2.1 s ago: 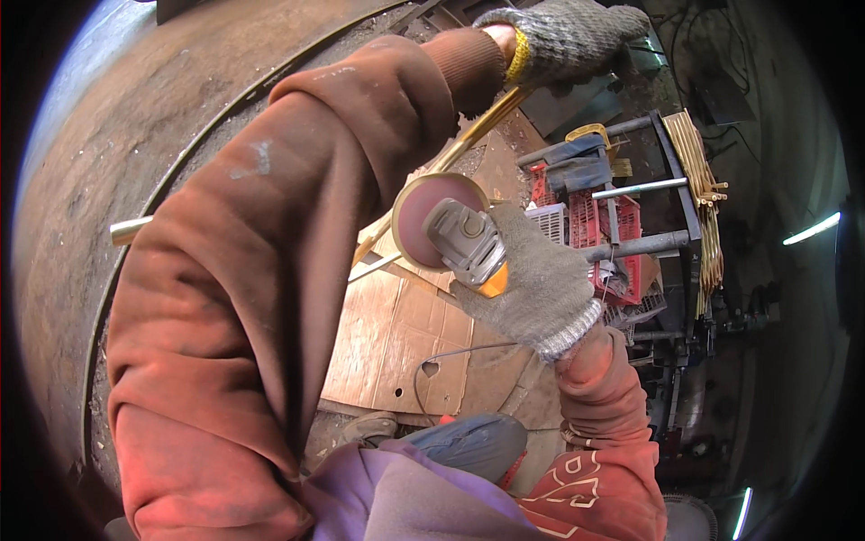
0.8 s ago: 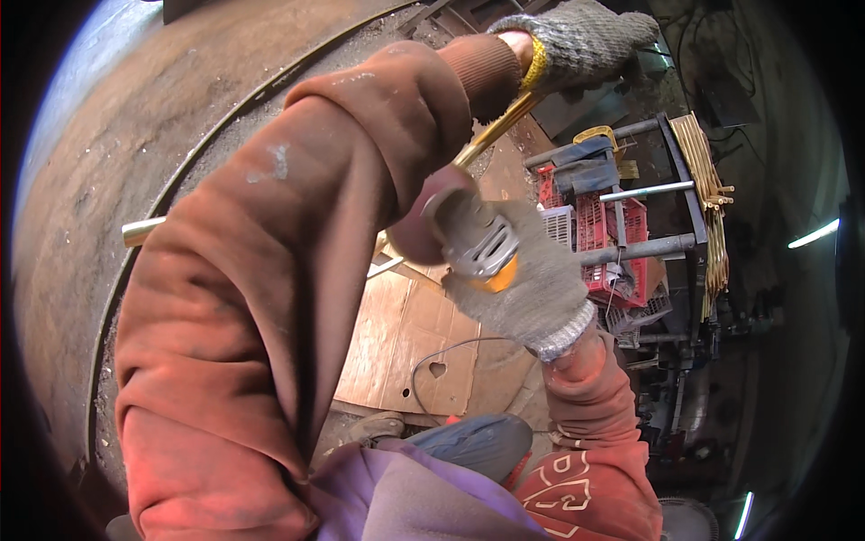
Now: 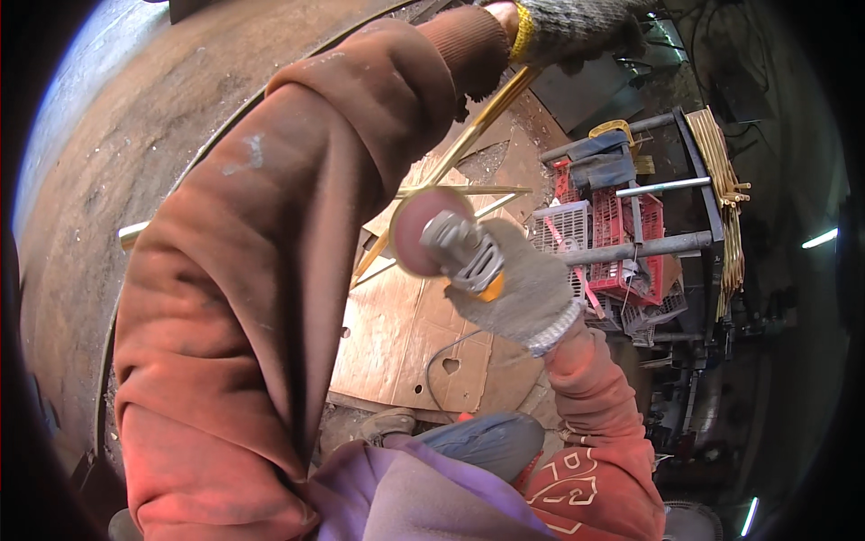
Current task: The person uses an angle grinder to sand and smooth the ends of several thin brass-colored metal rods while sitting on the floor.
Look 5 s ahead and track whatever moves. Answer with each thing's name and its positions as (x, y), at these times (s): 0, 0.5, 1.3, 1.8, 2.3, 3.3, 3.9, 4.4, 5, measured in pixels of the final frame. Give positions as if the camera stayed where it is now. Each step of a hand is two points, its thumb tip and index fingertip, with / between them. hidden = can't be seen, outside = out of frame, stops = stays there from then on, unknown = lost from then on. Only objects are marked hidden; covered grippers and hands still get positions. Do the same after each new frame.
yellow and grey angle grinder: (480, 270) (517, 323) (558, 396) (345, 408) (365, 420) (447, 426) (449, 443) (497, 385) (499, 392)
crossed brass rod frame: (427, 187) (410, 179) (315, 218) (314, 298) (346, 319) (374, 254) (352, 226) (504, 333) (438, 256)
left hand: outside/(635, 54) outside/(582, 4) unknown
right hand: (461, 291)/(487, 232) (483, 332)/(522, 281) (588, 377)/(558, 347) (325, 423)/(330, 352) (337, 453)/(352, 367) (436, 445)/(435, 378) (427, 480)/(448, 394) (507, 366)/(514, 331) (509, 370)/(494, 343)

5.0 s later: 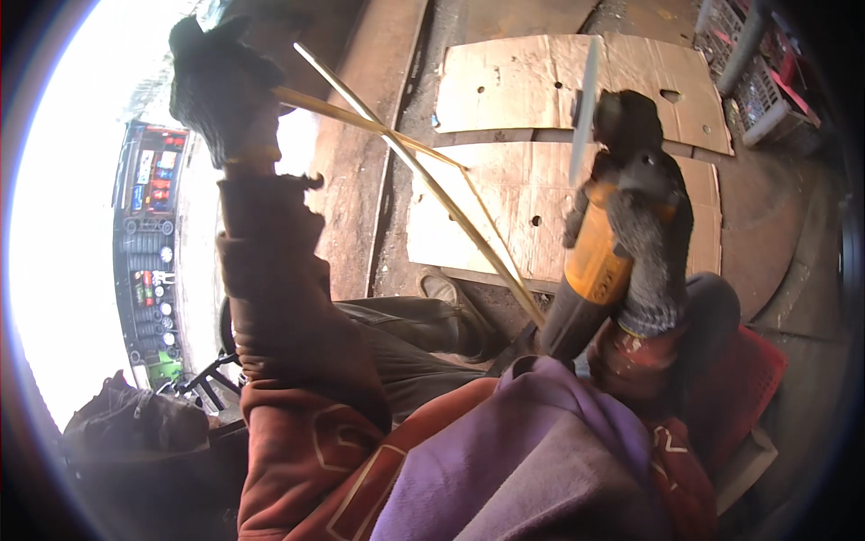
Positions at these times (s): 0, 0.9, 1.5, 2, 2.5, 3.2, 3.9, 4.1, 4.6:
yellow and grey angle grinder: (605, 230) (415, 311) (408, 319) (411, 313) (423, 258) (450, 205) (445, 239) (436, 204) (446, 207)
crossed brass rod frame: (387, 133) (351, 235) (350, 249) (345, 264) (284, 271) (248, 255) (235, 240) (244, 231) (281, 277)
left hand: (223, 47)/(216, 26) (180, 316)/(216, 328) (204, 354)/(245, 364) (230, 376)/(265, 382) (204, 325)/(237, 329) (180, 196)/(160, 175) (195, 207)/(149, 174) (175, 206)/(146, 169) (212, 154)/(180, 117)
right hand: (588, 194)/(583, 171) (384, 315)/(404, 288) (381, 327)/(399, 284) (377, 325)/(402, 291) (389, 263)/(413, 233) (449, 245)/(440, 178) (432, 267)/(429, 207) (418, 244)/(421, 185) (441, 250)/(435, 183)

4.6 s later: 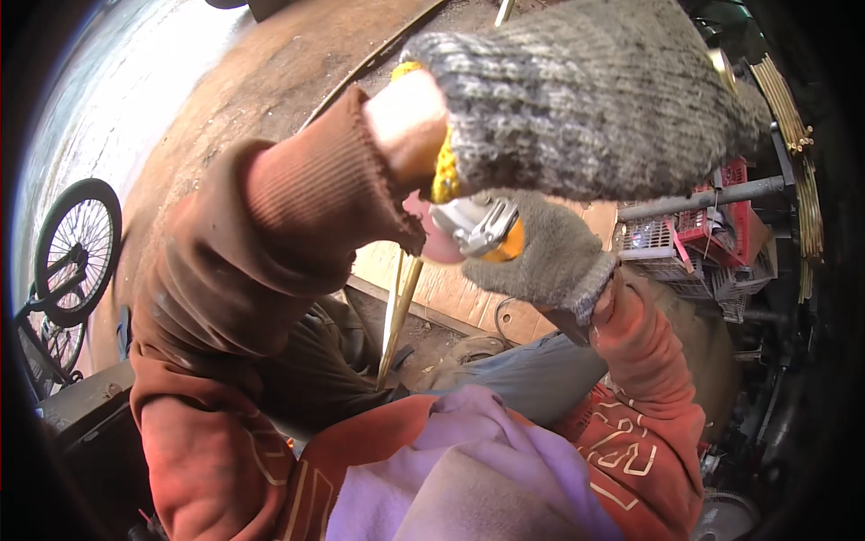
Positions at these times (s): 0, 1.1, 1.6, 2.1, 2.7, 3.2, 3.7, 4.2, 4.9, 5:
yellow and grey angle grinder: (497, 237) (504, 228) (491, 230) (482, 238) (470, 236) (470, 232) (476, 232) (472, 235) (462, 230) (462, 236)
crossed brass rod frame: (409, 257) (414, 221) (487, 132) (539, 139) (509, 133) (486, 136) (491, 138) (479, 135) (500, 135) (506, 134)
left hand: (566, 35)/outside (626, 46)/(646, 25) outside outside outside outside outside outside outside outside
right hand: (473, 274)/(489, 208) (477, 255)/(498, 190) (464, 229)/(478, 186) (456, 241)/(468, 197) (443, 249)/(454, 199) (452, 209)/(451, 190) (453, 214)/(454, 190) (449, 227)/(454, 194) (440, 211)/(441, 193) (440, 221)/(438, 202)

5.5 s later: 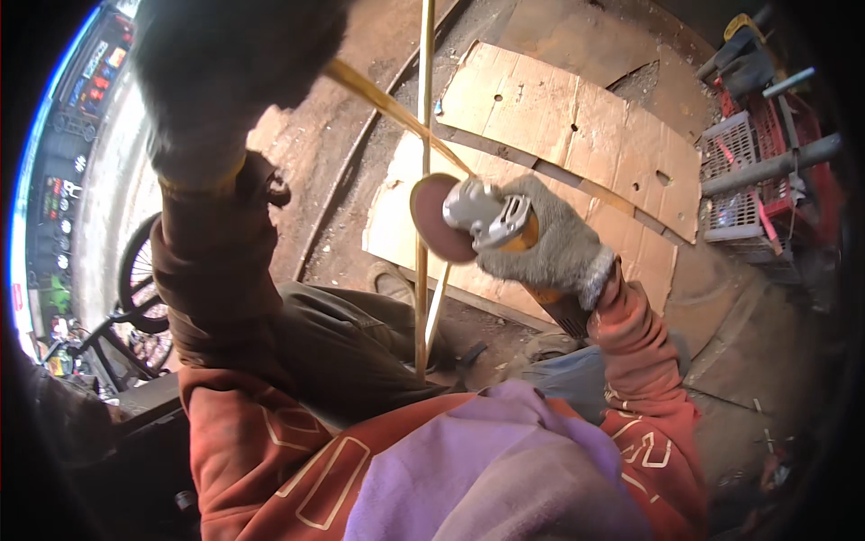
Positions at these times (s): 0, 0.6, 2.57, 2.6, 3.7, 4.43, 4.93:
yellow and grey angle grinder: (511, 233) (548, 265) (498, 231) (497, 225) (524, 255) (571, 249) (639, 233)
crossed brass rod frame: (424, 134) (431, 153) (392, 286) (389, 283) (438, 163) (482, 111) (445, 67)
right hand: (484, 262)/(499, 202) (525, 296)/(546, 229) (483, 263)/(498, 177) (485, 262)/(501, 175) (495, 285)/(527, 224) (538, 265)/(572, 200) (670, 192)/(653, 189)

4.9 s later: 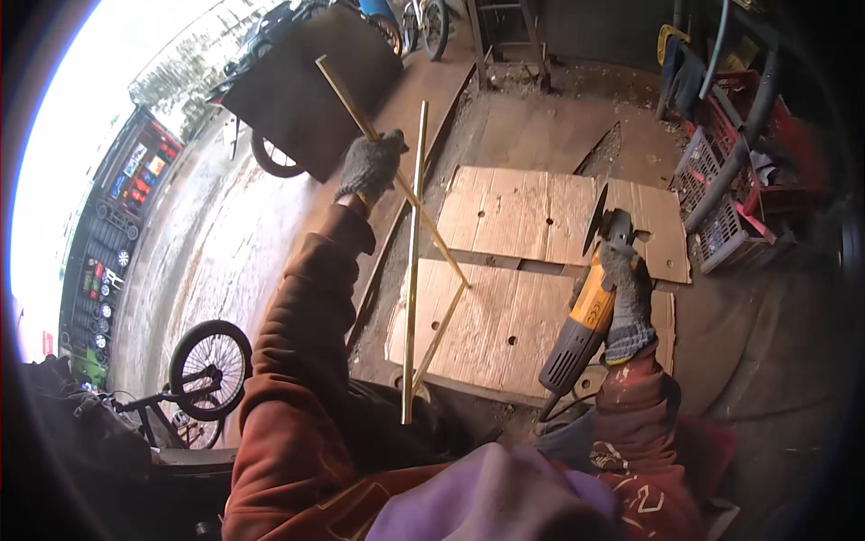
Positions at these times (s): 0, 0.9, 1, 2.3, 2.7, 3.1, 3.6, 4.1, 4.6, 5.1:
yellow and grey angle grinder: (595, 295) (605, 294) (602, 291) (618, 293) (616, 314) (600, 314) (463, 362) (439, 362) (438, 364) (428, 367)
crossed brass rod frame: (415, 203) (380, 198) (375, 202) (435, 228) (423, 242) (411, 245) (413, 263) (417, 267) (422, 267) (427, 271)
left hand: (398, 137)/(400, 155) (322, 232)/(361, 220) (317, 233)/(362, 218) (328, 95)/(329, 103) (293, 129)/(284, 123) (279, 160)/(265, 166) (281, 214)/(273, 212) (275, 247)/(281, 247) (275, 256)/(278, 251) (270, 264)/(271, 249)
right hand: (610, 249)/(603, 252) (633, 241)/(622, 241) (634, 241)/(622, 242) (660, 239)/(629, 246) (663, 253)/(616, 263) (642, 255)/(594, 265) (444, 341)/(452, 332) (432, 331)/(435, 330) (428, 332)/(430, 331) (415, 342)/(420, 336)

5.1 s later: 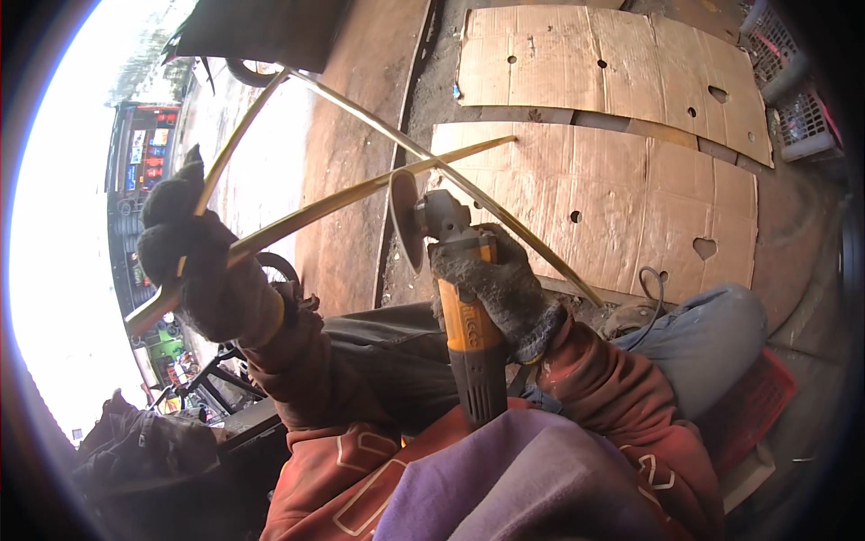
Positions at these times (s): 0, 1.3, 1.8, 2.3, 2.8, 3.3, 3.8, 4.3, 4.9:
yellow and grey angle grinder: (465, 291) (464, 280) (461, 283) (459, 272) (467, 257) (473, 264) (456, 276) (443, 277) (466, 268)
crossed brass rod frame: (434, 162) (429, 166) (428, 165) (419, 160) (433, 139) (427, 156) (417, 159) (419, 161) (436, 157)
left hand: (198, 243)/(195, 221) (183, 241)/(177, 185) (179, 241)/(179, 212) (146, 219)/(165, 170) (137, 154)/(164, 106) (147, 219)/(164, 172) (145, 235)/(168, 166) (151, 259)/(178, 228) (213, 216)/(203, 233)
right hand: (442, 261)/(449, 247) (450, 237)/(445, 225) (448, 243)/(447, 230) (433, 238)/(439, 228) (443, 222)/(449, 202) (442, 241)/(462, 220) (419, 263)/(436, 233) (413, 273)/(427, 234) (426, 256)/(446, 221)

